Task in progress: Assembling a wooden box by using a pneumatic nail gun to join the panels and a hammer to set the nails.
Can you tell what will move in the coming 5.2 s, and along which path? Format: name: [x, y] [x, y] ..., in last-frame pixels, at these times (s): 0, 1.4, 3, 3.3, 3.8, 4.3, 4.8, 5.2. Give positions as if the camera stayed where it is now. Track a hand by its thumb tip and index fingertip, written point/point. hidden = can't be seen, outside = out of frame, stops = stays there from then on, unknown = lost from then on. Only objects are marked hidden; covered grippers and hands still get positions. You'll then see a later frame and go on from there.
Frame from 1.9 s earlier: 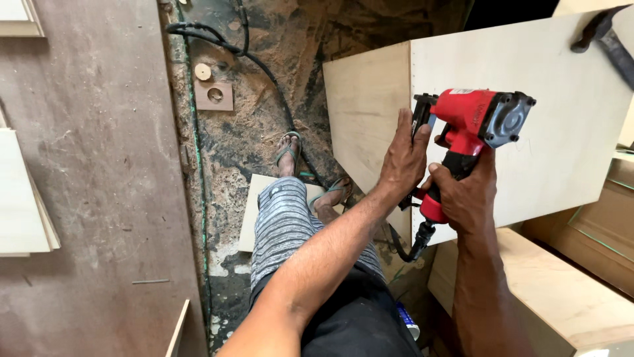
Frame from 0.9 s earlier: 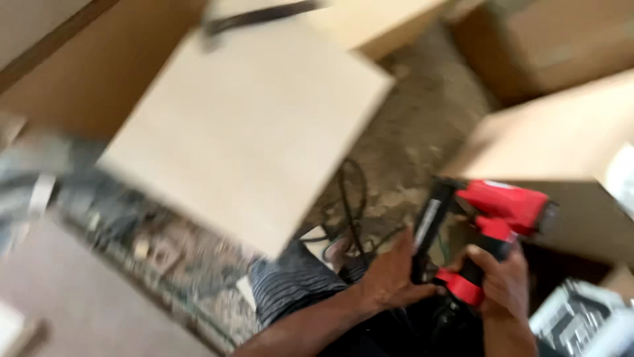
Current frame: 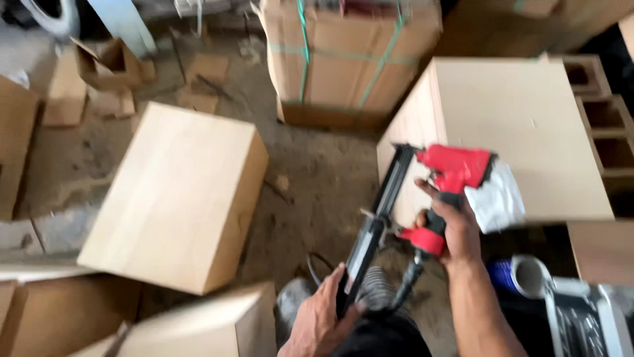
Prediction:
red and black pneumatic nail gun: [436, 193] [398, 17] [249, 148] [236, 193] [227, 225] outside outside outside
strip of silver brad nails: hidden hidden [229, 198] [224, 239] [206, 270] hidden hidden hidden
left hand: [358, 302]/[341, 265] outside [224, 187]/[226, 195] [216, 227]/[215, 235] [287, 283]/[283, 276] outside outside outside
right hand: [433, 198]/[430, 182] [390, 24]/[386, 21] [248, 175]/[237, 148] [252, 211]/[235, 197] [226, 231]/[212, 229] outside outside outside

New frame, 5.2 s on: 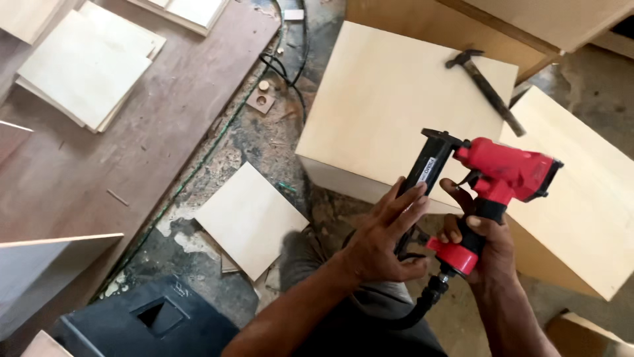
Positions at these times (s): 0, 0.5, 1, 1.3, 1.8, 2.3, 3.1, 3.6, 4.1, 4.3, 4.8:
red and black pneumatic nail gun: [485, 193] [412, 114] [350, 50] [348, 49] [348, 46] [346, 44] [344, 48] [343, 50] [341, 54] [341, 56] [339, 61]
left hand: [429, 254]/[431, 198] [375, 133]/[365, 110] [335, 68]/[332, 64] [337, 69]/[335, 67] [337, 67]/[337, 67] [334, 62]/[335, 64] [331, 66]/[333, 64] [331, 67]/[334, 67] [328, 70]/[331, 70] [327, 70]/[331, 71] [326, 76]/[329, 77]
right hand: [469, 221]/[468, 177] [388, 128]/[407, 107] [322, 46]/[342, 37] [320, 44]/[340, 35] [320, 45]/[340, 32] [319, 43]/[338, 32] [316, 46]/[335, 34] [315, 48]/[334, 37] [313, 53]/[332, 41] [314, 56]/[334, 44] [310, 59]/[329, 47]

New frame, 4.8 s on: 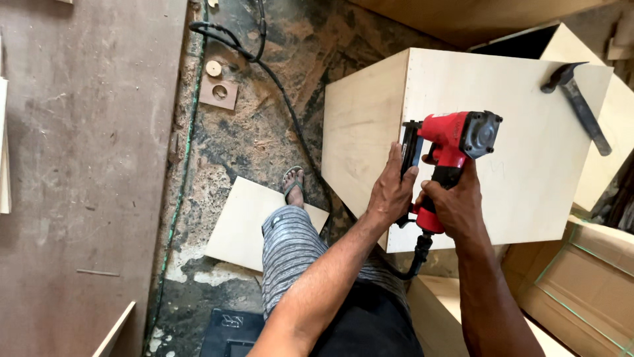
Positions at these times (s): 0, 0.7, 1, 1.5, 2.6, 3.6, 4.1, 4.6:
red and black pneumatic nail gun: [447, 160] [446, 171] [445, 175] [444, 183] [441, 197] [447, 209] [505, 176] [505, 176]
left hand: [416, 168]/[400, 145] [415, 178]/[399, 152] [414, 182]/[398, 157] [413, 190]/[397, 164] [412, 202]/[397, 175] [414, 211]/[396, 182] [398, 167]/[393, 174] [399, 165]/[388, 173]
right hand: [421, 183]/[440, 153] [421, 191]/[439, 164] [420, 198]/[439, 170] [418, 206]/[438, 177] [417, 219]/[435, 192] [426, 227]/[446, 204] [506, 191]/[507, 177] [514, 174]/[513, 165]

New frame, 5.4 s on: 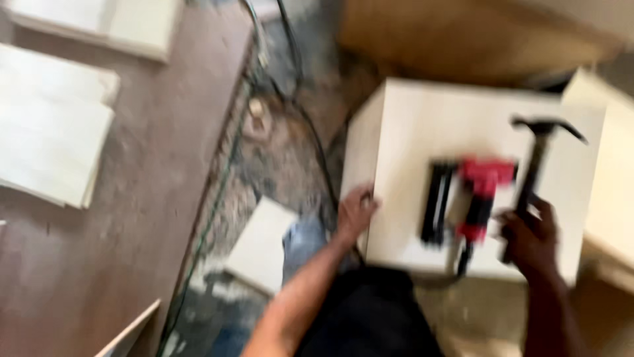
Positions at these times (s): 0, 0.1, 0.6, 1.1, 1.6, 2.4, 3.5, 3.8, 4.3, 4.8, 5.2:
claw hammer: [532, 177] [476, 196] [411, 257] [407, 272] [410, 135] [414, 123] [409, 138] [413, 145] [415, 145] [399, 159] [403, 165]
left hand: [377, 200]/[372, 185] [378, 202]/[372, 183] [377, 226]/[370, 196] [378, 235]/[368, 204] [376, 248]/[367, 212] [374, 242]/[365, 208] stops
right hand: [505, 216]/[518, 202] [474, 239]/[482, 223] [413, 296]/[417, 291] [406, 314]/[414, 304] [411, 173]/[416, 163] [413, 161]/[418, 152] [409, 178]/[418, 167] [412, 184]/[420, 175] [411, 191]/[419, 180] [402, 193]/[409, 184] [406, 202]/[413, 192]

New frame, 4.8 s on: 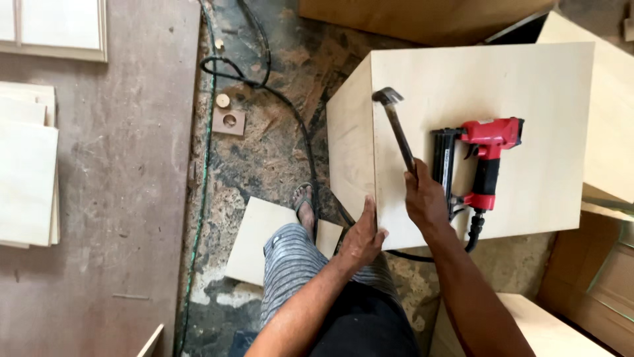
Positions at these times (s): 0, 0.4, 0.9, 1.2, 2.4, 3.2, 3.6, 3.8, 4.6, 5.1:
claw hammer: [400, 137] [405, 142] [430, 146] [423, 150] [426, 166] [429, 178] [401, 177] [424, 183] [420, 198] [426, 195]
right hand: [407, 173]/[412, 161] [412, 180]/[417, 169] [424, 191]/[424, 180] [420, 190]/[424, 176] [423, 209]/[427, 195] [421, 218]/[426, 209] [415, 214]/[419, 204] [424, 217]/[429, 205] [423, 229]/[428, 221] [426, 233]/[427, 223]

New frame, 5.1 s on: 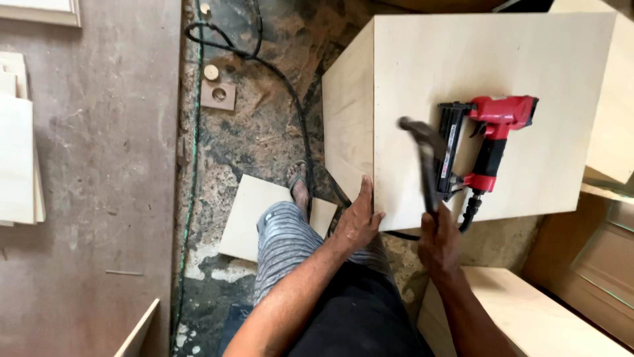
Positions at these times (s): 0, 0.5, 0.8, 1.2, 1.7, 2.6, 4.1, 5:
claw hammer: [428, 177] [403, 179] [414, 187] [404, 197] [405, 193] [400, 197] [404, 221] [419, 219]
left hand: [381, 211]/[368, 177] [382, 210]/[367, 175] [382, 210]/[366, 176] [380, 210]/[366, 176] [381, 210]/[364, 176] [384, 220]/[364, 195] stops
right hand: [426, 215]/[428, 205] [418, 215]/[420, 205] [423, 227]/[424, 215] [411, 235]/[416, 222] [411, 229]/[415, 217] [409, 232]/[413, 228] [426, 246]/[428, 244] [418, 251]/[422, 248]

